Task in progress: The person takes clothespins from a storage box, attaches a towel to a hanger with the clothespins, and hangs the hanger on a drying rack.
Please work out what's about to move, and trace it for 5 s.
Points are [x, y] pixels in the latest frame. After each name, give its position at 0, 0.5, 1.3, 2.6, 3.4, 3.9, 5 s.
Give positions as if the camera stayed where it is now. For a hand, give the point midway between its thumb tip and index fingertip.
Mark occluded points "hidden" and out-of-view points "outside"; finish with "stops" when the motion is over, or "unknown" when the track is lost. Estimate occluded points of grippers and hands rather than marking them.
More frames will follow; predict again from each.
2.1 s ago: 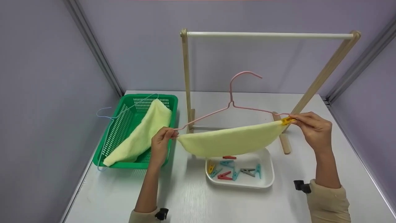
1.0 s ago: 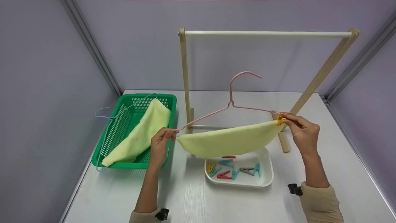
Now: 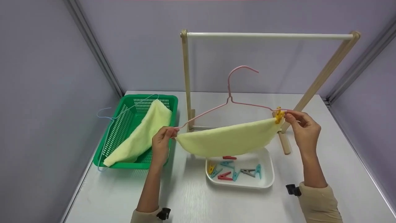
left hand: [173, 131] [173, 129] [180, 133] [182, 133] [182, 133] [180, 131] [180, 130]
right hand: [289, 113] [293, 113] [295, 116] [293, 116] [292, 116] [292, 116] [295, 118]

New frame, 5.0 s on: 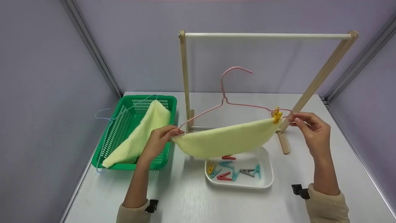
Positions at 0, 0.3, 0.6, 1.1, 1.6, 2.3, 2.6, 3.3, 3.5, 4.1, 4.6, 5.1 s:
yellow clothespin: [277, 116] [277, 110] [277, 109] [278, 105] [280, 107] [280, 108] [279, 108] [279, 109] stops
right hand: [294, 118] [284, 123] [274, 130] [259, 138] [245, 144] [230, 152] [225, 156] [221, 163] [220, 164] [220, 169] [220, 163] [221, 163]

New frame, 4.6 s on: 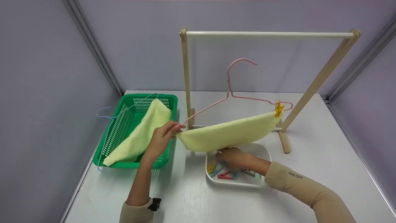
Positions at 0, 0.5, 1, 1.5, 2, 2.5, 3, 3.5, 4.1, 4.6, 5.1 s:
pink wire hanger: [230, 93] [230, 93] [230, 93] [230, 93] [224, 88] [219, 80] [218, 80] stops
yellow towel: [230, 133] [230, 134] [229, 133] [229, 134] [225, 130] [220, 124] stops
yellow clothespin: [278, 110] [278, 111] [278, 111] [278, 111] [272, 103] [266, 91] [263, 92] [262, 94] stops
left hand: [180, 127] [180, 127] [180, 127] [180, 126] [177, 124] [174, 119] stops

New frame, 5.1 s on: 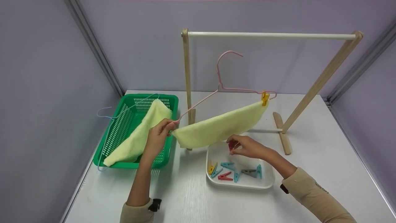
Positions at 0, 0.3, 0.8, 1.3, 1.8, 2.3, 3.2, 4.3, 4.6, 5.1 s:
pink wire hanger: [220, 85] [221, 86] [221, 86] [222, 87] [224, 88] [225, 88] stops
yellow towel: [220, 128] [221, 127] [221, 127] [221, 127] [222, 127] [222, 127] [221, 128] [204, 136] [204, 136] [237, 125]
yellow clothespin: [265, 98] [266, 100] [266, 100] [265, 100] [267, 102] [268, 103] stops
red clothespin: [233, 147] [232, 147] [230, 141] [229, 138] [227, 136] [223, 133] [212, 130] [201, 125] [196, 123] [190, 125]
right hand: [227, 150] [228, 148] [226, 143] [226, 140] [225, 136] [221, 133] [211, 129] [205, 125] [201, 123] [193, 125]

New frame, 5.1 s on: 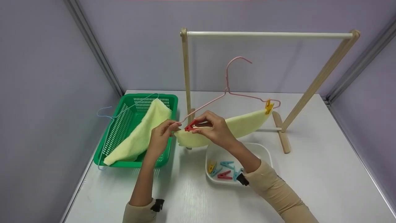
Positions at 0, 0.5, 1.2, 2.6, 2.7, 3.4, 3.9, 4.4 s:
yellow towel: [236, 126] [234, 129] [232, 130] [229, 131] [229, 131] [227, 129] [229, 130] [237, 130]
red clothespin: [191, 126] [187, 128] [184, 129] stops
right hand: [193, 126] [190, 128] [185, 129] [182, 133] [182, 133] [182, 131] [183, 131] [194, 126]

